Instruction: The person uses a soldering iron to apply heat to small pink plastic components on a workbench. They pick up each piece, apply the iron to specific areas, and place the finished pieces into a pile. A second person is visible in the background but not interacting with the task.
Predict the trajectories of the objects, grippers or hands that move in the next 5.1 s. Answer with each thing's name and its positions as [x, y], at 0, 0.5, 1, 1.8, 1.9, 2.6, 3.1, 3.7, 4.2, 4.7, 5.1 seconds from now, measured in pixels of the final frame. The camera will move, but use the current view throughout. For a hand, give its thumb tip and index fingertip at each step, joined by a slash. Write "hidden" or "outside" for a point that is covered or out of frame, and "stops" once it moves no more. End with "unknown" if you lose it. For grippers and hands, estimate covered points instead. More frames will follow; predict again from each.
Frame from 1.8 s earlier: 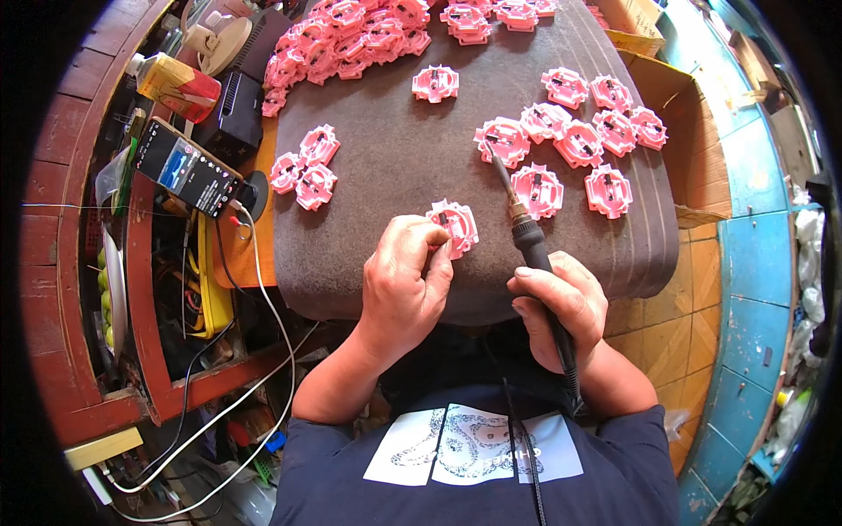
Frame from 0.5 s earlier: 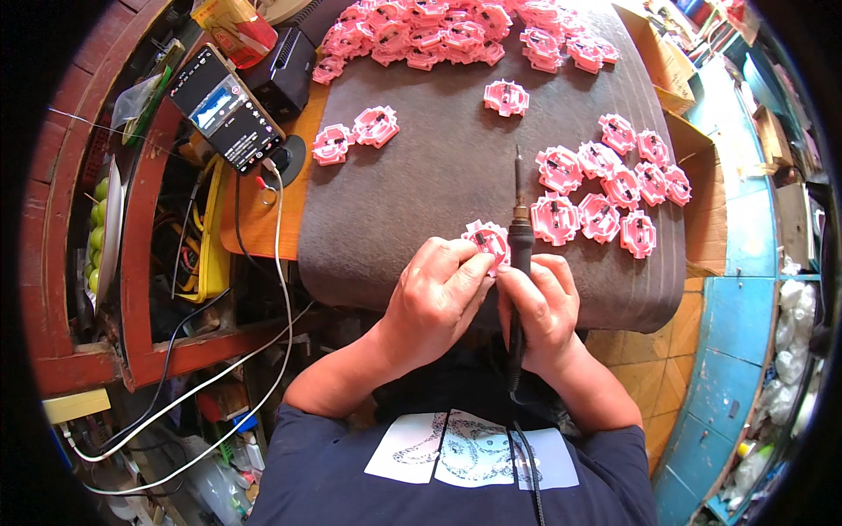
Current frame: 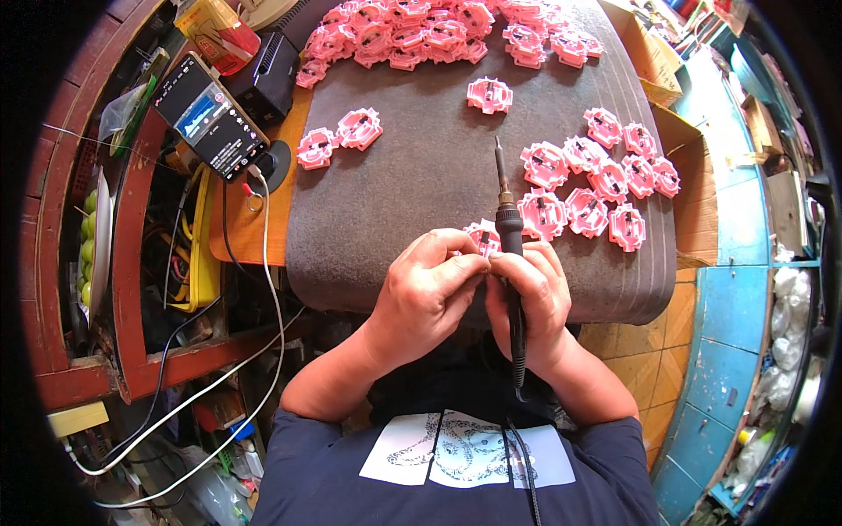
soldering iron: [509, 226] [510, 242] [529, 245] [537, 329] [537, 328] [534, 328] [541, 328] [550, 322] [562, 241] [565, 229] [567, 231]
right hand: [488, 284]/[491, 253] [482, 301]/[484, 275] [500, 297]/[509, 275] [539, 370]/[552, 339] [539, 369]/[551, 338] [538, 367]/[550, 338] [543, 367]/[558, 338] [551, 361]/[566, 332] [518, 298]/[526, 278] [502, 281]/[524, 262] [506, 281]/[527, 265]

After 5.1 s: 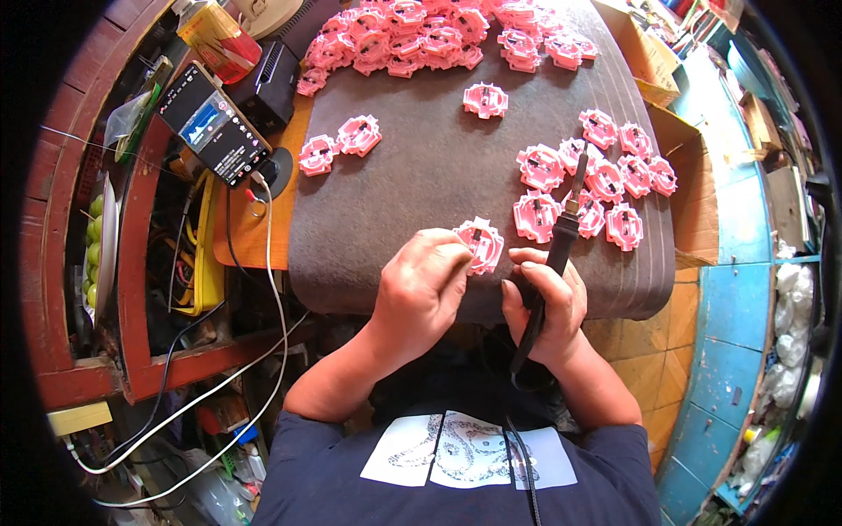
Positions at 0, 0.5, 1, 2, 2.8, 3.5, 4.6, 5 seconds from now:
soldering iron: [564, 231] [563, 239] [555, 248] [556, 252] [521, 223] [540, 221] [548, 302] [523, 324]
pink plastic component: [478, 246] [416, 206] [429, 210] [494, 190] stops
pink plastic component: [359, 135] [359, 135] [359, 135] [404, 170] [460, 242] [458, 248] stops
left hand: [464, 265]/[466, 254] [381, 212]/[402, 198] [393, 219]/[424, 197] [413, 198]/[394, 155] [458, 277]/[469, 243] [462, 278]/[467, 261] [456, 284]/[463, 263] [452, 287]/[462, 263]
right hand: [505, 283]/[524, 266] [506, 284]/[524, 272] [499, 299]/[515, 283] [501, 300]/[517, 286] [476, 289]/[470, 262] [481, 280]/[491, 258] [515, 370]/[550, 326] [512, 370]/[532, 343]

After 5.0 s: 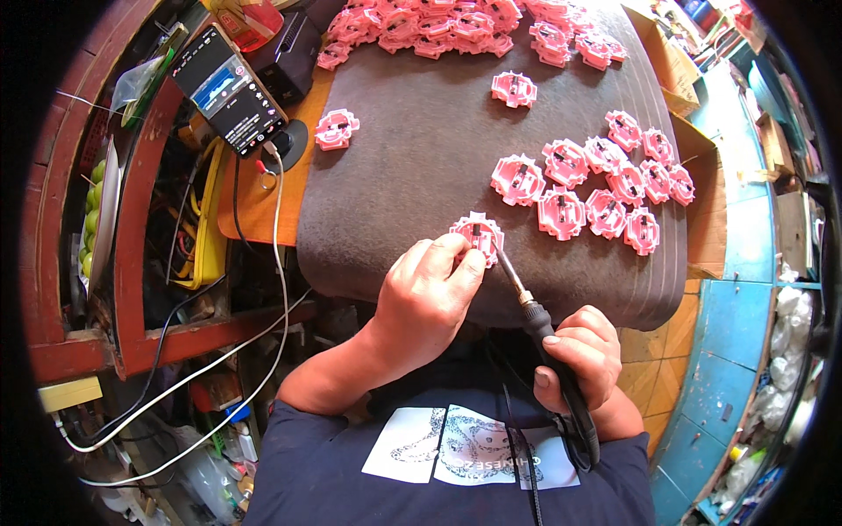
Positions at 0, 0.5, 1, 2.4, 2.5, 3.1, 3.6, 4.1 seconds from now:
soldering iron: [538, 320] [528, 324] [527, 324] [548, 230] [543, 220] [526, 206] [530, 208] [565, 184]
pink plastic component: [476, 239] [477, 239] [476, 238] [476, 239] [476, 240] [477, 239] [477, 241] [510, 205]
pink plastic component: [337, 129] [337, 129] [337, 129] [337, 129] [337, 129] [337, 129] [337, 129] [416, 184]
left hand: [465, 276]/[478, 252] [458, 273]/[476, 253] [457, 273]/[475, 253] [460, 272]/[475, 253] [461, 273]/[477, 250] [460, 274]/[477, 251] [385, 190]/[384, 168] [421, 218]/[415, 180]
right hand: [522, 365]/[546, 339] [515, 364]/[535, 340] [516, 361]/[536, 339] [505, 296]/[515, 256] [493, 278]/[511, 243] [482, 270]/[498, 223] [479, 268]/[499, 225] [515, 236]/[534, 192]

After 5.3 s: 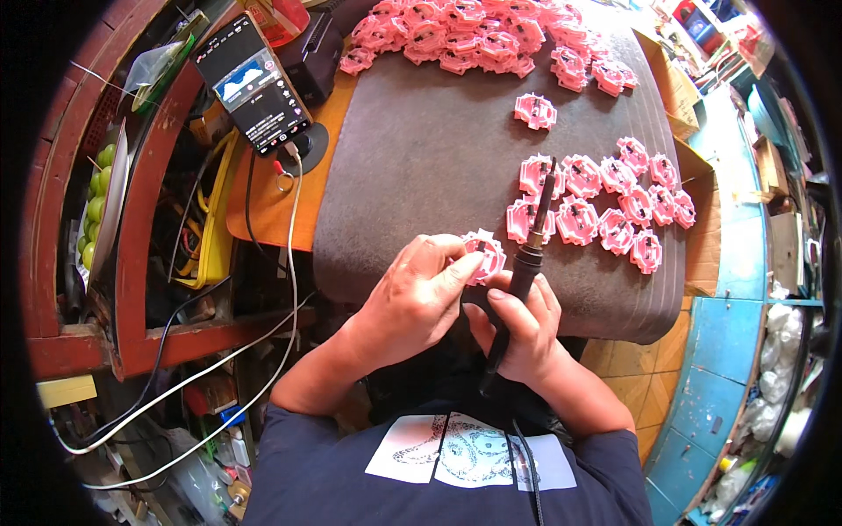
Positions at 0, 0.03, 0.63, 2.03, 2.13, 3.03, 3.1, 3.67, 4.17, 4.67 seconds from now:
soldering iron: [526, 266] [522, 263] [534, 238] [541, 229] [555, 242] [581, 272] [584, 277] [544, 336] stops
left hand: [460, 290]/[480, 255] [462, 291]/[482, 256] [474, 298]/[486, 271] [480, 281]/[489, 267] [480, 281]/[489, 267] [478, 281]/[486, 267] stops
right hand: [475, 310]/[488, 288] [472, 311]/[481, 286] [487, 293]/[503, 268] [497, 282]/[515, 252] [497, 290]/[516, 266] [543, 355]/[579, 291] [547, 363]/[585, 298] [535, 369]/[552, 344] stops

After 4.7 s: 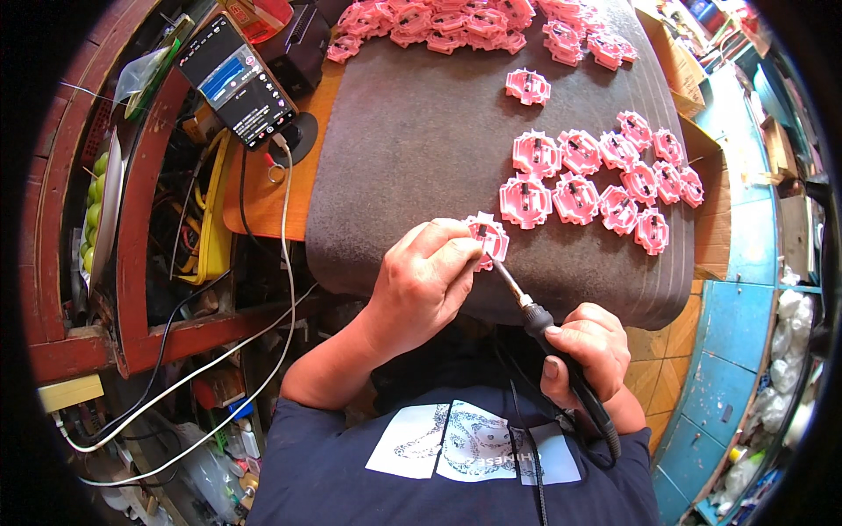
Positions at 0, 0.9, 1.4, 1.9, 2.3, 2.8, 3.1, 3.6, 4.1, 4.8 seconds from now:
soldering iron: [538, 322] [559, 316] [559, 315] [560, 310] [565, 296] [579, 277] [559, 272] [384, 239] [351, 191] [342, 186]
pink plastic component: [484, 241] [483, 241] [484, 241] [484, 241] [483, 242] [484, 239] [476, 230] [479, 221] hidden hidden
pink plastic component: [576, 199] [576, 199] [576, 199] [576, 199] [576, 199] [576, 199] [576, 199] [576, 199] [602, 191] hidden
left hand: [472, 262]/[475, 251] [469, 261]/[474, 250] [469, 262]/[474, 251] [470, 262]/[475, 251] [471, 262]/[474, 251] [475, 260]/[476, 248] [469, 261]/[466, 246] [394, 270]/[424, 258] [374, 221]/[391, 224] [360, 213]/[381, 218]
right hand: [535, 352]/[550, 330] [552, 360]/[574, 326] [550, 361]/[573, 327] [549, 357]/[573, 322] [543, 341]/[572, 314] [557, 324]/[579, 299] [532, 319]/[543, 293] [426, 309]/[401, 261] [517, 254]/[511, 224] [651, 187]/[672, 139]

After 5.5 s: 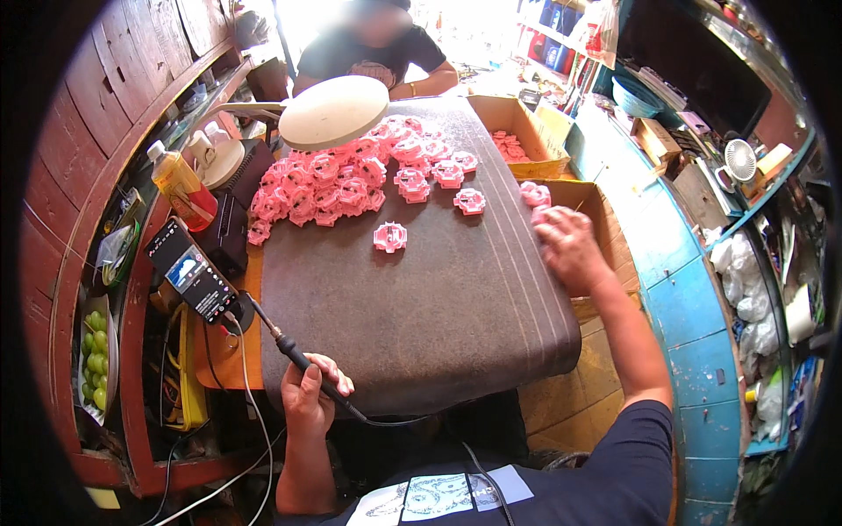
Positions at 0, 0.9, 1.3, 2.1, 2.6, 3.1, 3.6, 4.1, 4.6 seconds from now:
soldering iron: [288, 347] [354, 315] [346, 288] [336, 314] [326, 302] [337, 303] [339, 322] [321, 319] [324, 311]
pink plastic component: hidden hidden hidden hidden hidden [405, 170] [443, 213] [427, 227] [436, 220]
left hand: [307, 368]/[321, 367] [366, 336]/[386, 349] [365, 312]/[375, 328] [350, 341]/[361, 346] [342, 323]/[353, 334] [358, 327]/[364, 332] [358, 346]/[365, 351] [341, 344]/[348, 346] [347, 336]/[358, 343]
right hand: [540, 250]/[534, 230] [483, 320]/[481, 276] [466, 257]/[459, 210] [418, 177]/[417, 171] [405, 244]/[400, 223] [407, 175]/[413, 145] [443, 205]/[445, 200] [438, 275]/[424, 243] [465, 315]/[457, 285]

